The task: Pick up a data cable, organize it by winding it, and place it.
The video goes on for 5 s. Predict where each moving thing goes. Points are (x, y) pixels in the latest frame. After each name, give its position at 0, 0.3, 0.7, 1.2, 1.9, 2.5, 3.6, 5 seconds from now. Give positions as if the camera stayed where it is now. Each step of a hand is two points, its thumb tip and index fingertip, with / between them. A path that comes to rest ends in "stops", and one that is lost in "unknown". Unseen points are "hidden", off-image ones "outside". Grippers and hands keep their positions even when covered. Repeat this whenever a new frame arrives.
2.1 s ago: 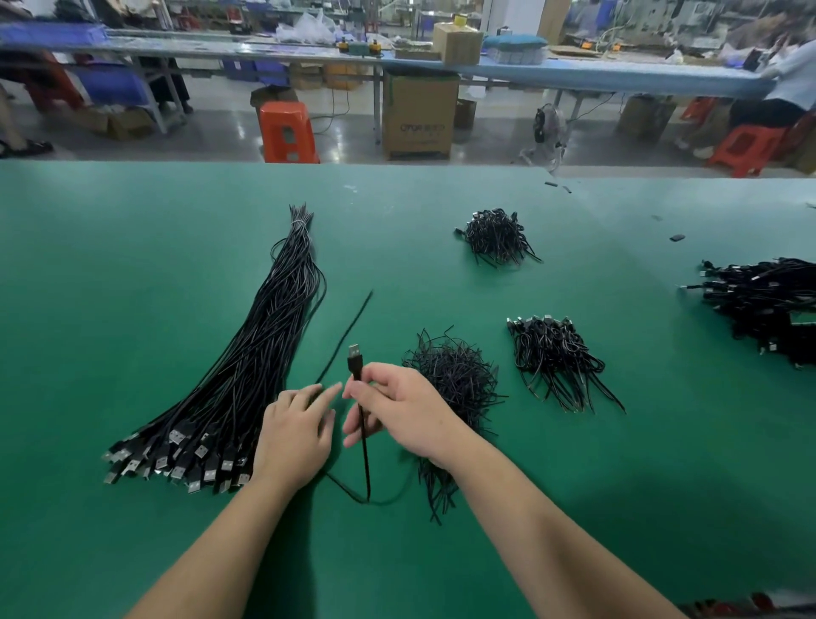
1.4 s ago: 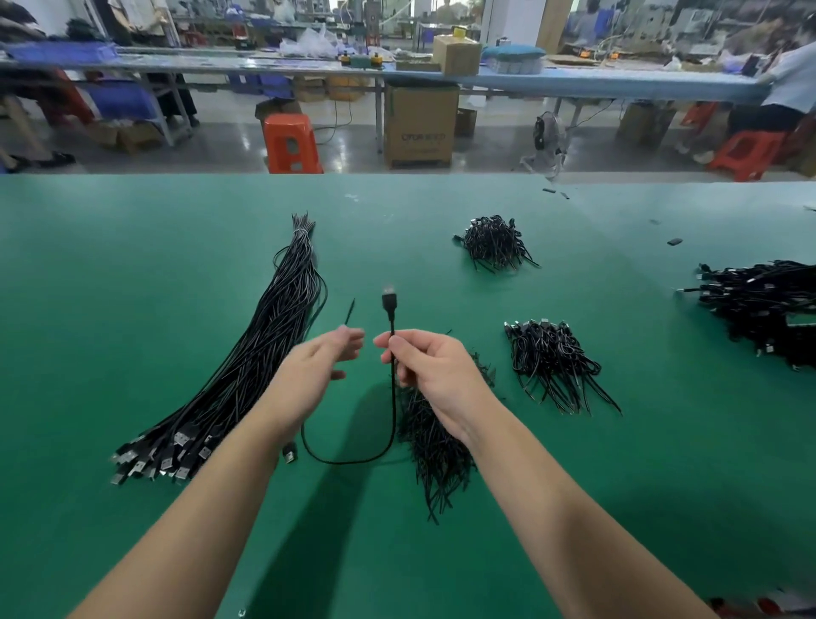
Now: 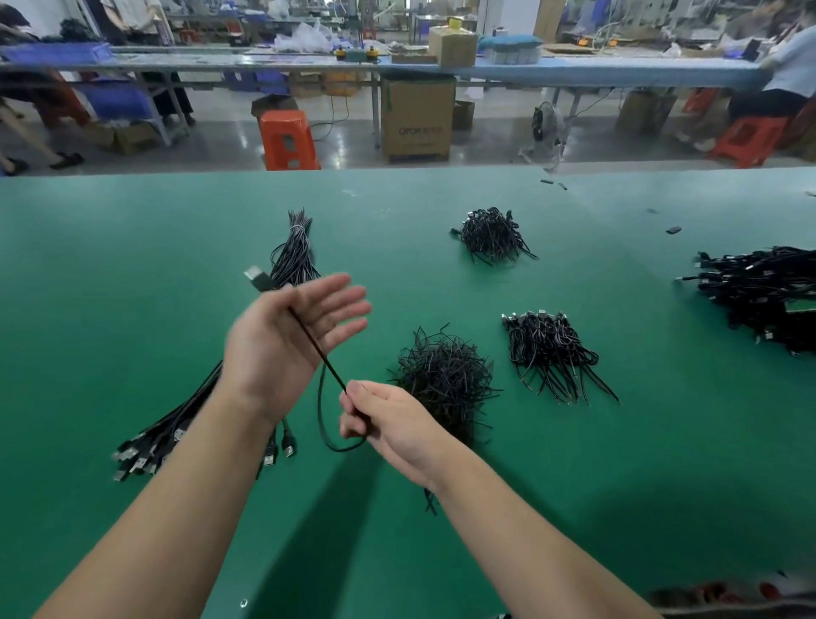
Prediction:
black USB data cable: (326, 364) (349, 386) (348, 365) (303, 368) (321, 344) (339, 358) (341, 368) (373, 391)
left hand: (307, 293)/(359, 289) (355, 388)/(364, 437) (342, 359)/(370, 373) (329, 325)/(350, 369) (294, 300)/(326, 297) (344, 370)/(341, 399) (345, 318)/(372, 339) (374, 374)/(353, 393)
right hand: (345, 385)/(346, 411) (367, 373)/(369, 394) (359, 366)/(360, 391) (351, 386)/(351, 406) (352, 373)/(353, 398) (363, 351)/(366, 376) (327, 402)/(329, 387) (364, 403)/(376, 391)

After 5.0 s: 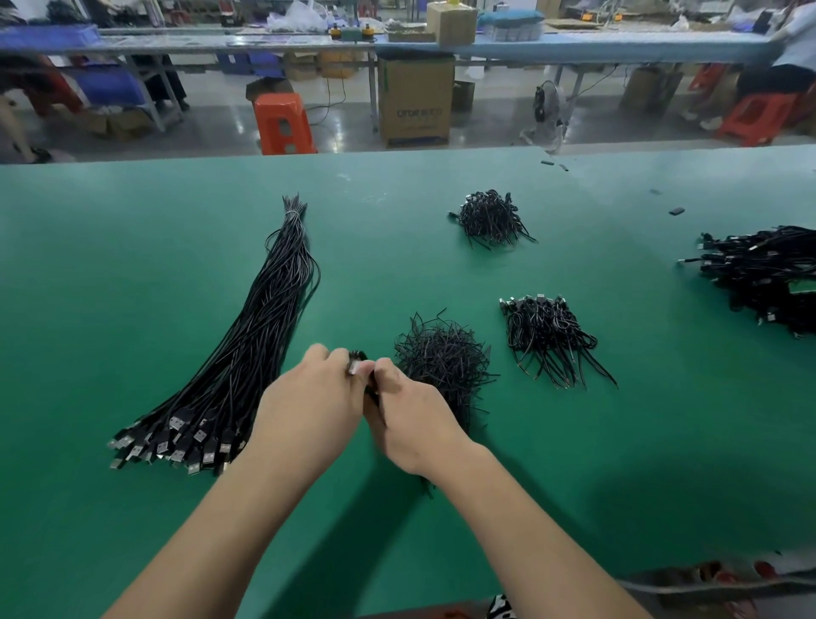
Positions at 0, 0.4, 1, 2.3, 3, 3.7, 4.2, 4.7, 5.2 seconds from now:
black USB data cable: (366, 376) (348, 367) (344, 353) (434, 334) (423, 337) (400, 349) (398, 385) (389, 368) (371, 384)
black twist tie: hidden hidden hidden (390, 368) (364, 365) (396, 366) (392, 367) (387, 368) (375, 379)
left hand: (366, 360)/(346, 379) (370, 373)/(359, 380) (365, 355)/(357, 368) (372, 364)/(379, 361) (348, 373)/(347, 381) (387, 371)/(388, 378) (377, 366)/(396, 372) (375, 365)/(384, 370) (368, 360)/(373, 383)
right hand: (357, 389)/(370, 377) (356, 392)/(362, 398) (353, 375)/(353, 393) (436, 343)/(449, 371) (425, 347)/(426, 359) (401, 359)/(394, 378) (392, 375)/(399, 395) (379, 376)/(395, 400) (372, 386)/(392, 399)

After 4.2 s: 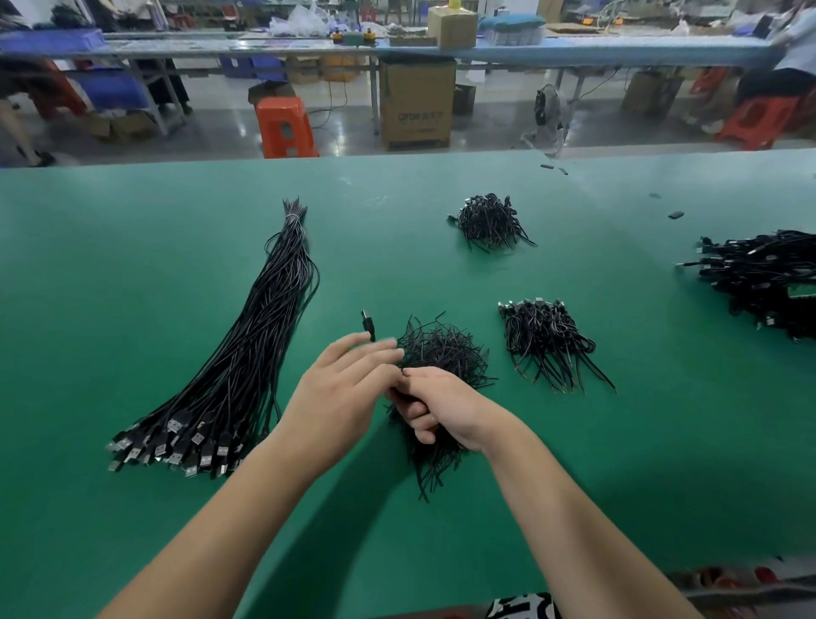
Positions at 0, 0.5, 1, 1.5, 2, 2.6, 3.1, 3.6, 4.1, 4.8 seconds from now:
black USB data cable: (394, 389) (385, 372) (368, 388) (373, 390) (391, 388) (388, 374) (384, 373) (382, 359) (378, 370) (376, 361)
black twist tie: (388, 371) (384, 372) (371, 382) (373, 388) (376, 370) (384, 368) (378, 370) (376, 372) (369, 367) (370, 367)
left hand: (374, 370)/(393, 376) (371, 369)/(380, 374) (365, 363)/(370, 386) (368, 385)/(371, 395) (369, 382)/(362, 375) (371, 371)/(369, 371) (367, 370)/(363, 376) (367, 366)/(362, 374) stops
right hand: (389, 378)/(395, 399) (375, 380)/(391, 404) (368, 390)/(388, 403) (377, 396)/(387, 399) (378, 368)/(368, 389) (381, 367)/(371, 385) (381, 360)/(369, 378) (381, 372)/(379, 386) (380, 372)/(370, 359) (366, 368)/(368, 358)

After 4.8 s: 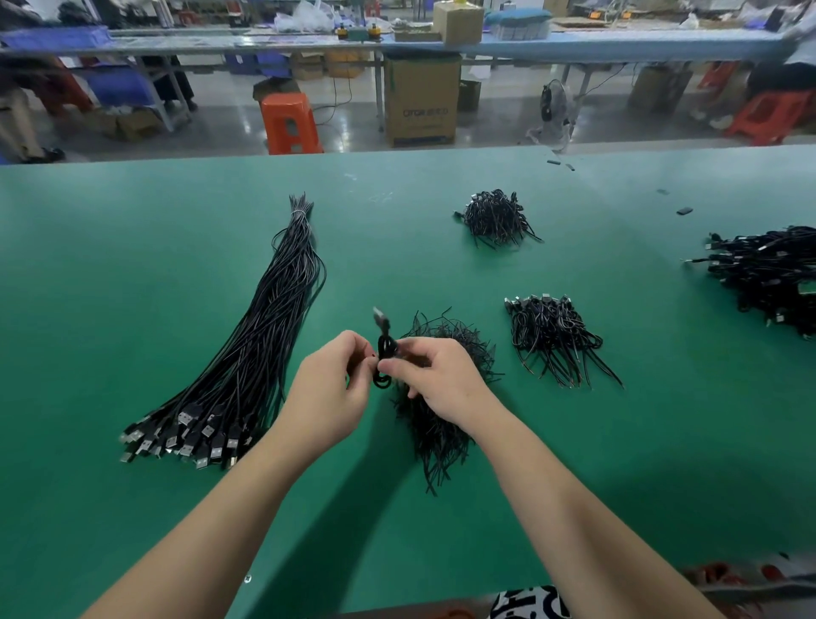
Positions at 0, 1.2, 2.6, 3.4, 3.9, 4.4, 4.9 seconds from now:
black USB data cable: (385, 355) (386, 365) (381, 359) (416, 356) (548, 299) (550, 312) (550, 319)
black twist tie: (380, 361) (384, 359) (384, 356) (416, 357) hidden hidden hidden
left hand: (368, 358)/(367, 365) (353, 367)/(368, 369) (370, 351)/(372, 357) (368, 352)/(350, 343) (328, 398)/(321, 383) stops
right hand: (376, 362)/(378, 352) (385, 352)/(372, 369) (382, 357)/(365, 361) (410, 361)/(412, 362) (535, 293)/(564, 303) (541, 310)/(576, 316) (501, 265)/(508, 274)

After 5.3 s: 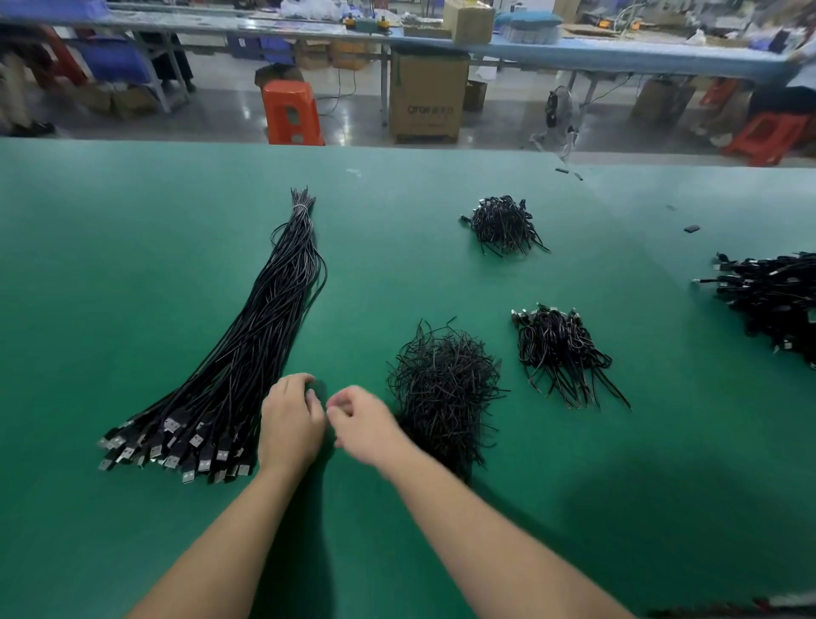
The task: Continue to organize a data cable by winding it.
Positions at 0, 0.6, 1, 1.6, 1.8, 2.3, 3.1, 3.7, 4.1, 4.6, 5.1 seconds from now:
black USB data cable: hidden hidden (292, 409) (301, 418) (291, 376) (289, 374) (298, 362) (336, 419) (361, 390) (381, 397) (366, 529)
left hand: (307, 398)/(309, 385) (269, 396)/(278, 378) (282, 407)/(288, 391) (296, 400)/(288, 386) (297, 415)/(285, 391) (283, 403)/(279, 409) (331, 418)/(325, 424) (321, 404)/(322, 386) (354, 403)/(334, 423) (355, 427)/(340, 448) (336, 321)/(375, 328)
right hand: (331, 407)/(326, 408) (326, 434)/(322, 420) (326, 436)/(321, 420) (323, 443)/(316, 417) (323, 446)/(308, 428) (320, 448)/(310, 420) (323, 434)/(315, 444) (362, 402)/(350, 426) (419, 322)/(400, 342) (473, 272)/(455, 288) (363, 357)/(353, 384)

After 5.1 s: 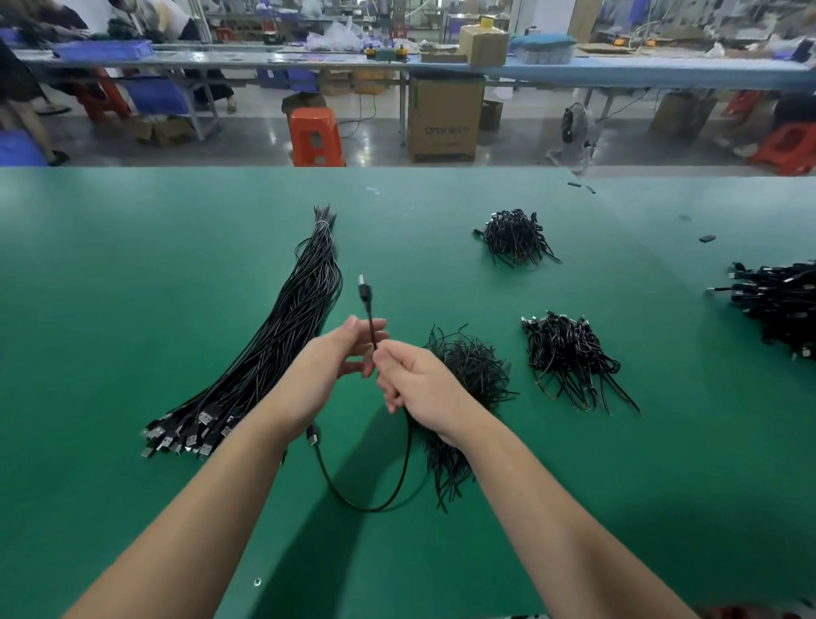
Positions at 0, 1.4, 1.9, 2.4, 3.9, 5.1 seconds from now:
black USB data cable: (376, 508) (382, 364) (370, 364) (354, 407) (371, 392) (380, 383)
left hand: (351, 319)/(387, 327) (377, 356)/(399, 376) (338, 311)/(380, 312) (389, 393)/(392, 436) (381, 401)/(370, 427) (395, 342)/(412, 374)
right hand: (376, 353)/(366, 377) (391, 361)/(400, 385) (382, 378)/(389, 401) (395, 382)/(403, 407) (395, 378)/(394, 398) (364, 407)/(364, 365)

